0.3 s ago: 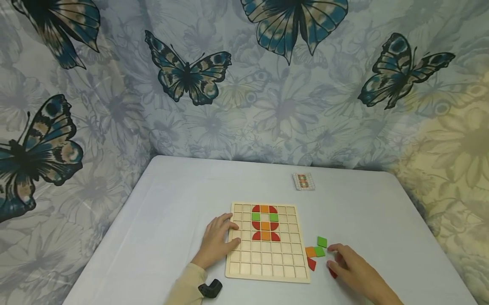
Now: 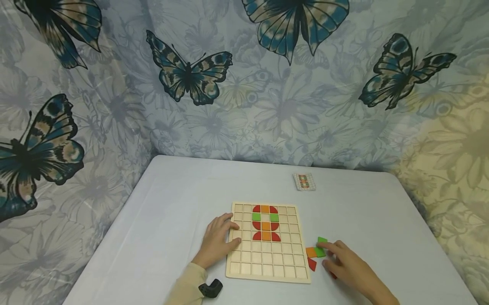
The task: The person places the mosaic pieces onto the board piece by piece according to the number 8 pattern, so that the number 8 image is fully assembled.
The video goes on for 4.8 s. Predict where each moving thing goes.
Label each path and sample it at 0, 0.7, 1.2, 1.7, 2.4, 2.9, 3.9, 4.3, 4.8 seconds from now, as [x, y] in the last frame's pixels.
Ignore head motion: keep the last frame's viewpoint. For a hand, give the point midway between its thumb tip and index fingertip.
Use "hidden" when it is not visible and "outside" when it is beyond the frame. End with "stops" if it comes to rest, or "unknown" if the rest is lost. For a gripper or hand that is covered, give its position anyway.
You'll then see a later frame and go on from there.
green square tile: [320, 252] [321, 251] [304, 234] [293, 229] [285, 224] [282, 226] [277, 242] [276, 246] [276, 247]
right hand: [328, 256] [328, 255] [312, 235] [302, 228] [294, 224] [290, 225] [283, 239] [282, 242] [282, 244]

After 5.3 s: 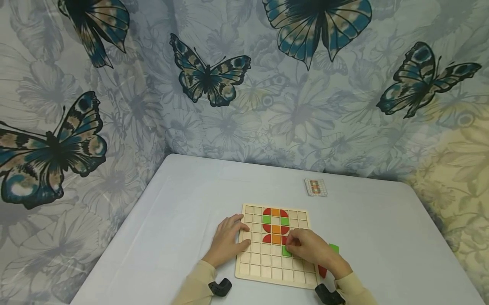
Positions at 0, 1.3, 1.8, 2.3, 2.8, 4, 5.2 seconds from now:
green square tile: [335, 248] [335, 248] [335, 248] [335, 248] [334, 249] [332, 248] [312, 231]
right hand: [293, 247] [322, 233] [333, 235] [338, 240] [340, 247] [340, 249] [321, 232]

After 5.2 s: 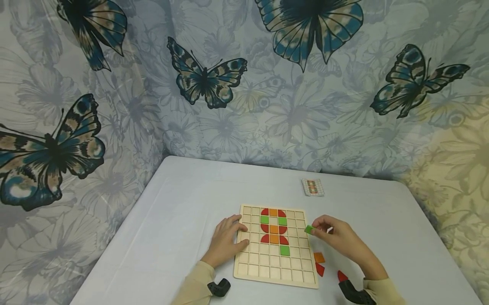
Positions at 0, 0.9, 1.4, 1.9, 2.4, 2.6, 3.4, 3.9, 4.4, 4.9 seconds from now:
green square tile: [309, 230] [282, 230] [274, 235] [267, 239] [265, 243] [265, 245] stops
right hand: [318, 230] [290, 230] [281, 232] [274, 237] [272, 240] [272, 241] [271, 246] [271, 243] [277, 238] [297, 232]

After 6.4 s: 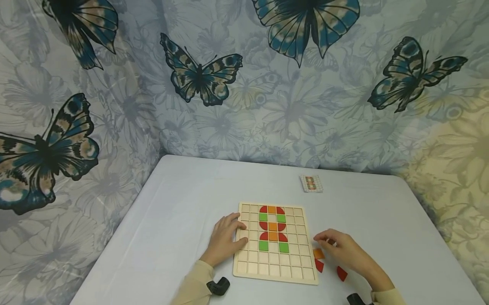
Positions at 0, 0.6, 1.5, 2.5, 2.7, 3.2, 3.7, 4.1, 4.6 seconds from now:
red quarter-circle tile: [342, 274] [342, 274] [340, 270] [336, 268] [334, 260] [327, 247] [324, 244] [318, 241] [309, 240]
right hand: [323, 244] [328, 252] [342, 267] [344, 268] [342, 261] [335, 249] [331, 242] [325, 241] [316, 240]

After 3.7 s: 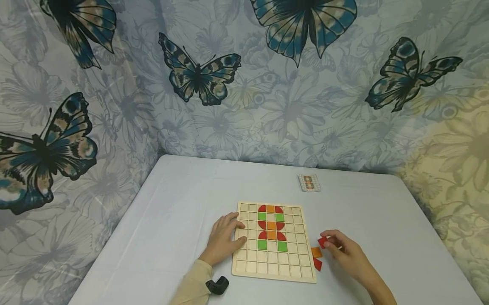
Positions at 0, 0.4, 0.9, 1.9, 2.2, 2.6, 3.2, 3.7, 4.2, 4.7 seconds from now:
red quarter-circle tile: [322, 242] [316, 239] [307, 239] [288, 249] [284, 254] stops
right hand: [329, 241] [323, 240] [314, 239] [295, 248] [291, 253] [291, 256] [291, 255] [289, 257] [287, 254] [295, 244]

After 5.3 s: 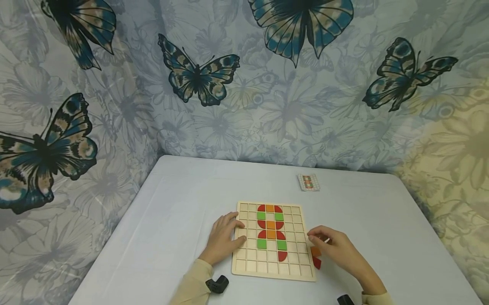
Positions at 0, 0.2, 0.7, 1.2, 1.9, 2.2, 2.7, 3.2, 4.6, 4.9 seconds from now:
orange square tile: [316, 252] [316, 252] [316, 252] [316, 252] [317, 250] [316, 245] [304, 236] [294, 232] [273, 251] [272, 254]
right hand: [315, 238] [319, 238] [325, 242] [323, 250] [326, 253] [325, 247] [313, 235] [302, 231] [280, 249] [279, 252]

